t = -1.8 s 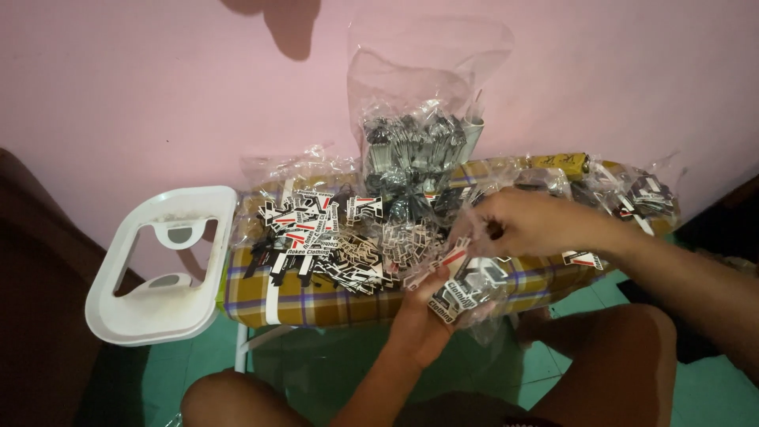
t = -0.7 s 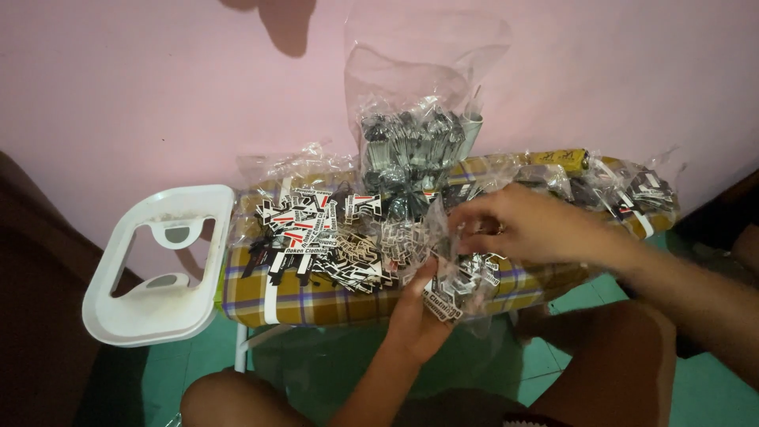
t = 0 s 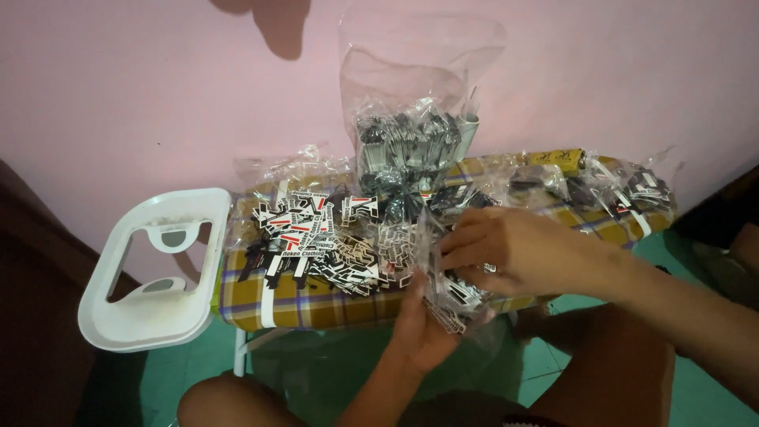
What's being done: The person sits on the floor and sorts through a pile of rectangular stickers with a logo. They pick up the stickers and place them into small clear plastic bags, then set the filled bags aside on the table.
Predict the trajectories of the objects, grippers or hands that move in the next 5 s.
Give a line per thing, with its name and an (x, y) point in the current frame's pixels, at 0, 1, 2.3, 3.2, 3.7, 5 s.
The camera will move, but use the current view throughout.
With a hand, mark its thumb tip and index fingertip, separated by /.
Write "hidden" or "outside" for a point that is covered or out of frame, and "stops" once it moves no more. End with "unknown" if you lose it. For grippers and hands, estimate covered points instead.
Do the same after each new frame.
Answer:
small clear plastic bag of stickers: (453, 291) (453, 291) (454, 290) (449, 292) (440, 276) (442, 260)
left hand: (420, 271)/(459, 252) (422, 279)/(452, 274) (428, 274)/(456, 262) (417, 266)/(460, 263) (405, 269)/(439, 248) (417, 266)/(422, 265)
right hand: (459, 273)/(437, 267) (470, 261)/(450, 247) (472, 245)/(453, 246) (484, 287)/(463, 262) (488, 261)/(475, 231) (471, 248)/(455, 220)

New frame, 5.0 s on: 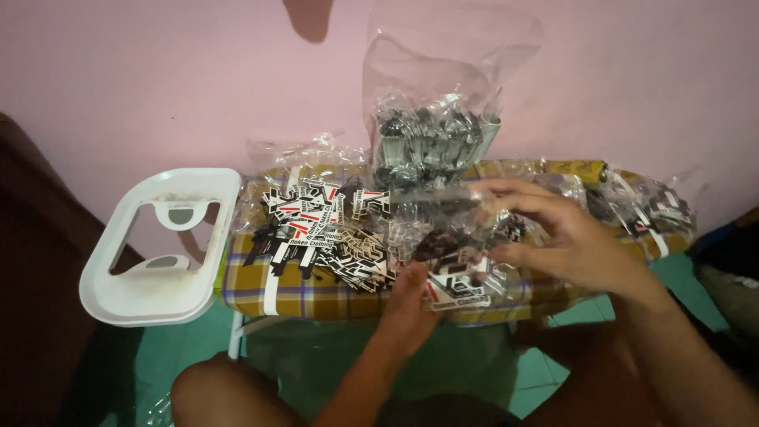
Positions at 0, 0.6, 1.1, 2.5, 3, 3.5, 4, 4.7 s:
small clear plastic bag of stickers: (454, 263) (478, 271) (476, 271) (489, 299) (492, 299) (494, 293) (459, 263) (444, 253)
left hand: (426, 267)/(430, 266) (477, 297)/(469, 261) (484, 292)/(477, 262) (493, 314)/(490, 277) (497, 311)/(485, 278) (497, 311)/(485, 270) (472, 273)/(457, 238) (415, 238)/(420, 236)
right hand: (489, 254)/(474, 224) (513, 301)/(538, 277) (492, 298)/(496, 288) (500, 270)/(479, 263) (520, 259)/(512, 256) (562, 263)/(542, 262) (485, 251)/(484, 246) (491, 233)/(487, 233)

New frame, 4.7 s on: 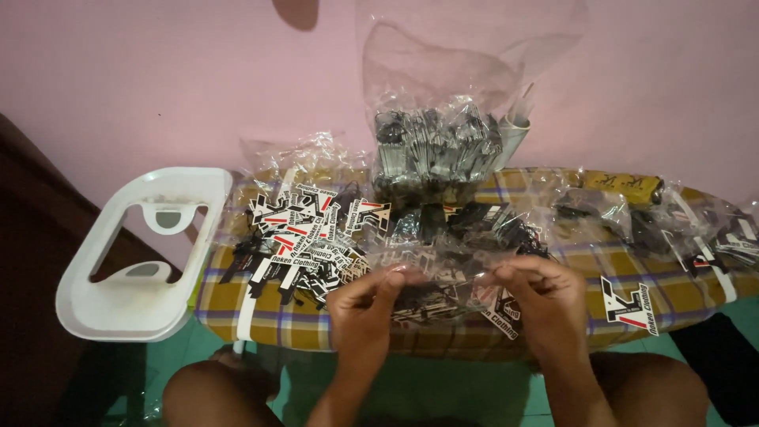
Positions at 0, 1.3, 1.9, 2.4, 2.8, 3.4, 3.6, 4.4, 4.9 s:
small clear plastic bag of stickers: (436, 291) (436, 295) (433, 289) (447, 298) (452, 291) (449, 286) (448, 283) (438, 296) (436, 299)
left hand: (399, 273)/(408, 268) (409, 286)/(411, 271) (391, 287)/(360, 282) (401, 299)/(395, 301) (408, 301)/(409, 298) (414, 304)/(406, 287) (414, 304)/(405, 274) (439, 336)/(392, 241) (432, 316)/(404, 259)
right hand: (499, 267)/(494, 267) (487, 286)/(478, 277) (494, 286)/(491, 272) (502, 299)/(502, 268) (508, 294)/(506, 273) (495, 301)/(502, 263) (494, 309)/(503, 265) (489, 317)/(489, 272) (464, 316)/(465, 285)

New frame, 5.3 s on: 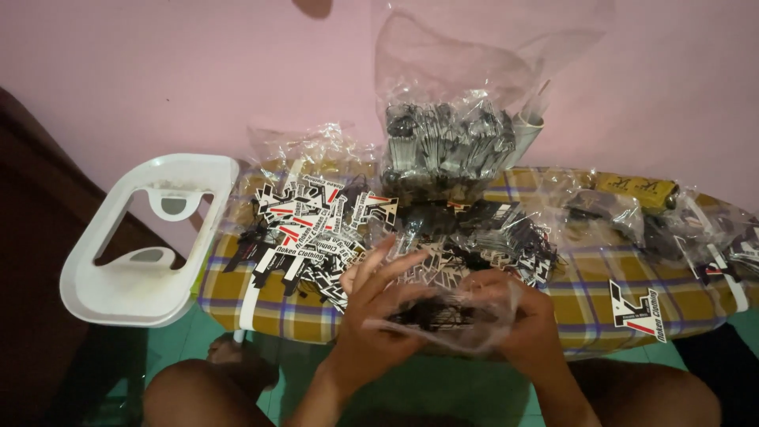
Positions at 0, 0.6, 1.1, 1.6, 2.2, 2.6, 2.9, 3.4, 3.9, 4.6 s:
small clear plastic bag of stickers: (448, 314) (451, 311) (452, 305) (451, 304) (456, 308) (458, 321) (452, 323) (439, 322) (466, 329) (456, 281)
left hand: (445, 327)/(436, 287) (436, 326)/(445, 292) (441, 337)/(422, 284) (415, 312)/(420, 296) (414, 300)/(412, 275) (407, 305)/(419, 303) (406, 305)/(420, 303) (394, 302)/(384, 282) (455, 325)/(467, 313) (475, 300)/(453, 256)
right hand: (456, 336)/(466, 297) (491, 316)/(488, 299) (501, 280)/(497, 281) (505, 286)/(502, 289) (516, 291)/(516, 279) (513, 303)/(507, 301) (503, 318)/(493, 303) (495, 329)/(486, 312) (499, 324)/(497, 310) (479, 295)/(476, 265)

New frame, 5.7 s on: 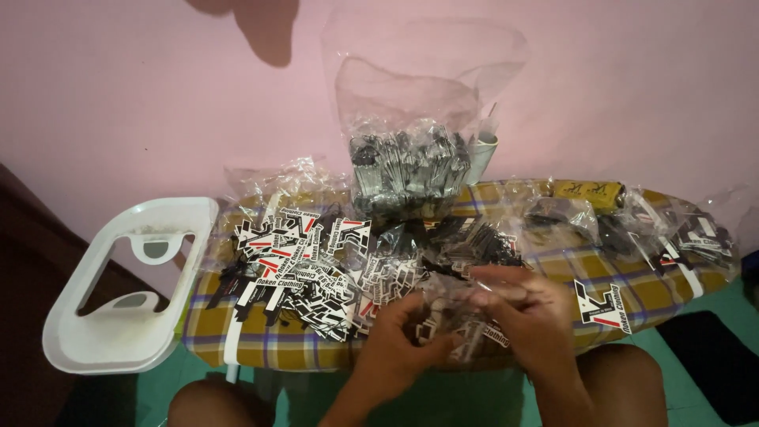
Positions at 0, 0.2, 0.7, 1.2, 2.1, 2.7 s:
small clear plastic bag of stickers: (451, 318) (455, 324) (453, 344) (428, 334) (423, 319) (436, 322)
left hand: (459, 336)/(453, 305) (463, 346)/(452, 317) (460, 371)/(455, 313) (444, 357)/(423, 298) (436, 352)/(398, 278) (429, 349)/(418, 287)
right hand: (473, 296)/(473, 277) (478, 294)/(481, 280) (461, 294)/(465, 280) (437, 388)/(435, 312) (416, 356)/(421, 304) (426, 354)/(436, 299)

